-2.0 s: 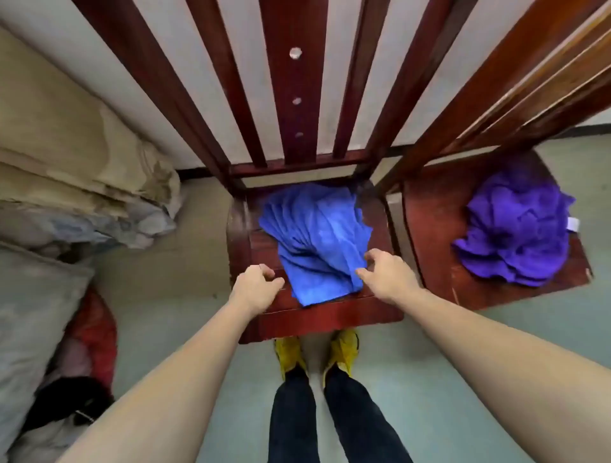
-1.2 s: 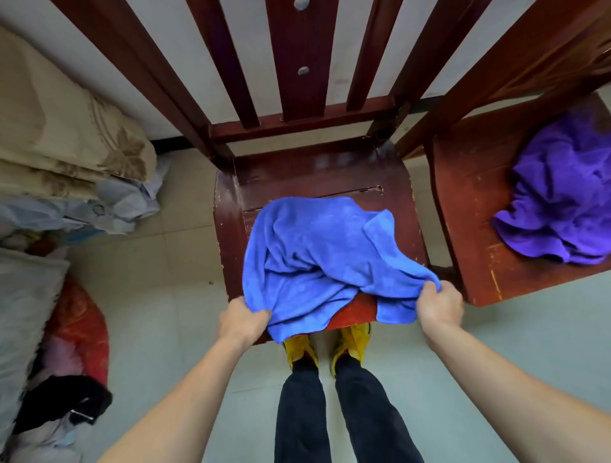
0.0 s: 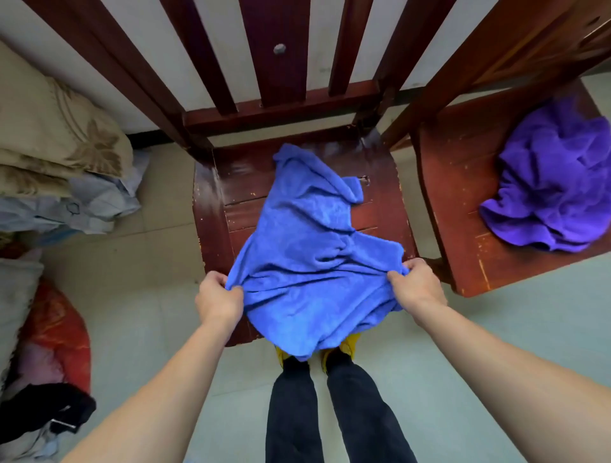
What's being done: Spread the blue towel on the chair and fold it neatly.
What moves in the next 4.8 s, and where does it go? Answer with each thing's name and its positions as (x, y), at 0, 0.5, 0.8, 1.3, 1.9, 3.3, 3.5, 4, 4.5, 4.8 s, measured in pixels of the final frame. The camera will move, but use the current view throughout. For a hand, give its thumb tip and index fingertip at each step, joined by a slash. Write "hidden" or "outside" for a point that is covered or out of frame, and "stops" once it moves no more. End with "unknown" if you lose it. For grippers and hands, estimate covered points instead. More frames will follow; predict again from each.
blue towel: (310, 260) (314, 259) (310, 261) (320, 248) (306, 231) (311, 236) (311, 238) (311, 247) (307, 233) (309, 239)
left hand: (233, 288)/(230, 285) (257, 283)/(240, 282) (258, 213)/(248, 191) (268, 196)/(256, 194) (208, 159)/(193, 156) (225, 224)/(212, 233) (252, 295)/(232, 299) (215, 266)/(211, 270) (259, 297)/(240, 308) (252, 327)/(247, 332)
right hand: (392, 272)/(401, 271) (371, 259)/(374, 261) (350, 215)/(354, 200) (373, 169)/(388, 174) (368, 133)/(376, 139) (387, 191)/(399, 189) (393, 271)/(404, 265) (405, 230)/(412, 241) (388, 271)/(402, 271) (395, 295)/(405, 304)

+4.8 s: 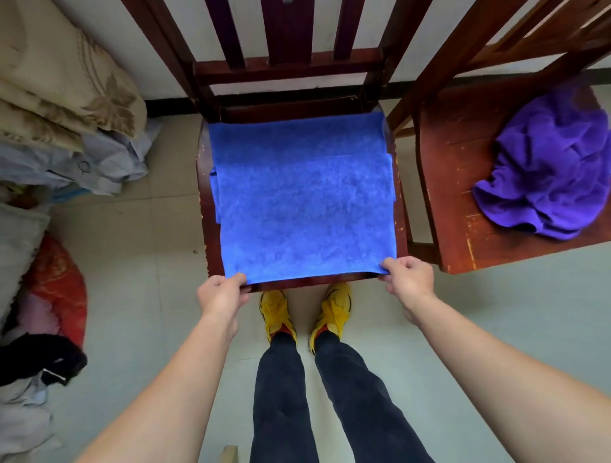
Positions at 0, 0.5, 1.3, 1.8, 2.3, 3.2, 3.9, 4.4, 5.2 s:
blue towel: (304, 199) (309, 248) (318, 350) (318, 258) (310, 224) (307, 213) (306, 214) (305, 201) (305, 198)
left hand: (241, 281)/(235, 284) (221, 359)/(195, 338) outside (204, 355)/(202, 326) (200, 176)/(198, 184) (219, 144)/(208, 139) (236, 282)/(229, 285) (224, 212)/(218, 217) (234, 229)/(223, 232)
right hand: (383, 264)/(391, 271) (424, 326)/(434, 318) (448, 449)/(448, 452) (443, 313)/(440, 283) (424, 163)/(421, 171) (392, 137)/(394, 128) (382, 270)/(391, 276) (389, 194)/(392, 204) (394, 189)/(395, 194)

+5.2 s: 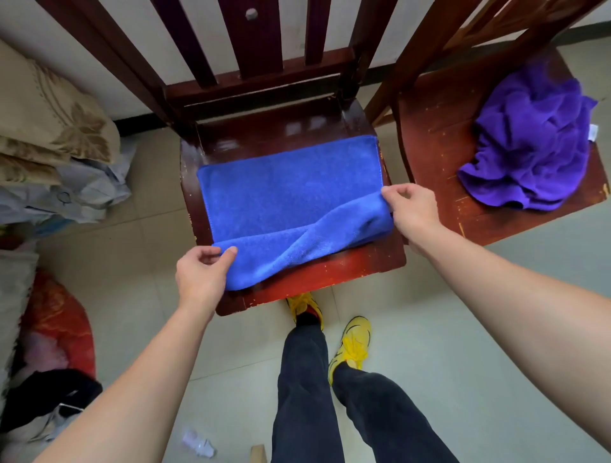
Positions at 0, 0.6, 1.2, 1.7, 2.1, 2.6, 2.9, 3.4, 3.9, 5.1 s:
blue towel: (296, 207) (297, 211) (304, 235) (308, 246) (303, 223) (302, 231) (312, 267) (310, 246) (305, 228) (301, 218)
left hand: (230, 248)/(221, 252) (227, 275)/(224, 276) (230, 309)/(231, 320) (232, 335)/(229, 333) (260, 314)/(243, 305) (264, 317)/(260, 308) (264, 353)/(257, 351) (219, 290)/(218, 294) (203, 205)/(208, 208) (238, 278)/(231, 269)
right hand: (381, 188)/(383, 193) (392, 221)/(388, 230) (411, 268)/(411, 278) (414, 305)/(409, 302) (379, 283)/(383, 269) (379, 292)/(381, 288) (400, 314)/(409, 313) (408, 235)/(407, 236) (382, 164)/(374, 169) (384, 224)/(389, 224)

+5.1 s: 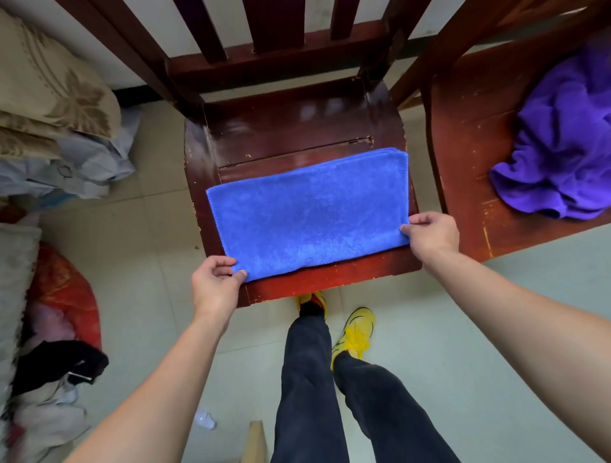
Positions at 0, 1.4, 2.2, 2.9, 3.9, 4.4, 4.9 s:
blue towel: (313, 213) (319, 213) (274, 229) (280, 227) (299, 221) (293, 239) (296, 241)
left hand: (243, 273)/(236, 264) (306, 253)/(309, 178) (184, 275)/(179, 263) (262, 265)/(253, 204) (277, 184)/(275, 198) (264, 217)/(261, 194) (252, 234)/(269, 215)
right hand: (402, 223)/(409, 225) (375, 204)/(388, 200) (248, 234)/(255, 220) (298, 160)/(295, 158) (326, 239)/(339, 228) (319, 274)/(326, 257) (311, 275)/(312, 269)

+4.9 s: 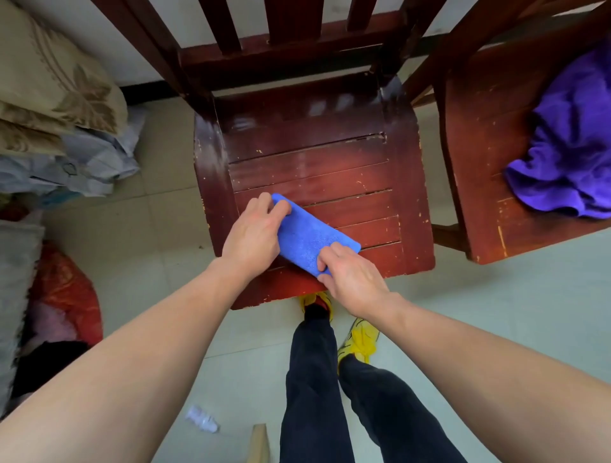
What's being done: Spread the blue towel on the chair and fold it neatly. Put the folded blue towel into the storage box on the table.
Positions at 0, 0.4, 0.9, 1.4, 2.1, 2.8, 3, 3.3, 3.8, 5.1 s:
blue towel: (307, 238) (312, 243) (364, 286) outside outside outside outside outside outside outside
left hand: (262, 230)/(280, 211) (276, 230)/(298, 186) (316, 291)/(320, 272) outside outside outside outside outside outside outside
right hand: (322, 273)/(323, 267) (332, 271)/(347, 224) (396, 306)/(398, 289) outside outside outside outside outside outside outside

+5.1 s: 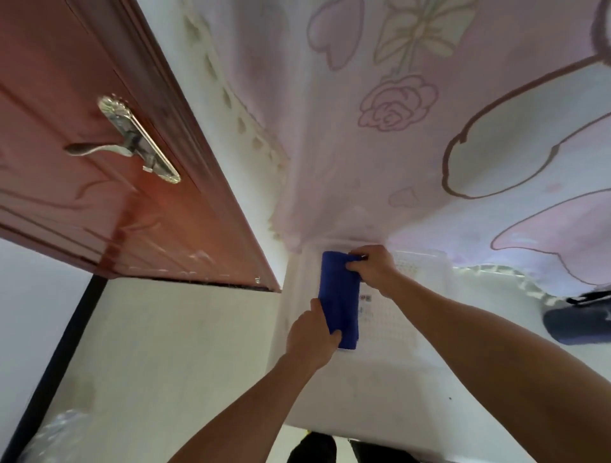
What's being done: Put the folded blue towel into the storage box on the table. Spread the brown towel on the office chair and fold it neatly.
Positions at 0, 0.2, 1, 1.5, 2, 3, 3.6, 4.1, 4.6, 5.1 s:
blue towel: (340, 298) (335, 299) (330, 300) (326, 306) (324, 314) hidden hidden hidden hidden hidden
left hand: (340, 326)/(323, 305) (333, 326)/(329, 314) (321, 334)/(325, 328) (340, 348)/(335, 336) (324, 371)/(319, 357) outside unknown
right hand: (349, 268)/(345, 262) (341, 269)/(338, 264) (340, 334)/(340, 332) (336, 277)/(322, 262) (360, 272)/(348, 269) outside unknown

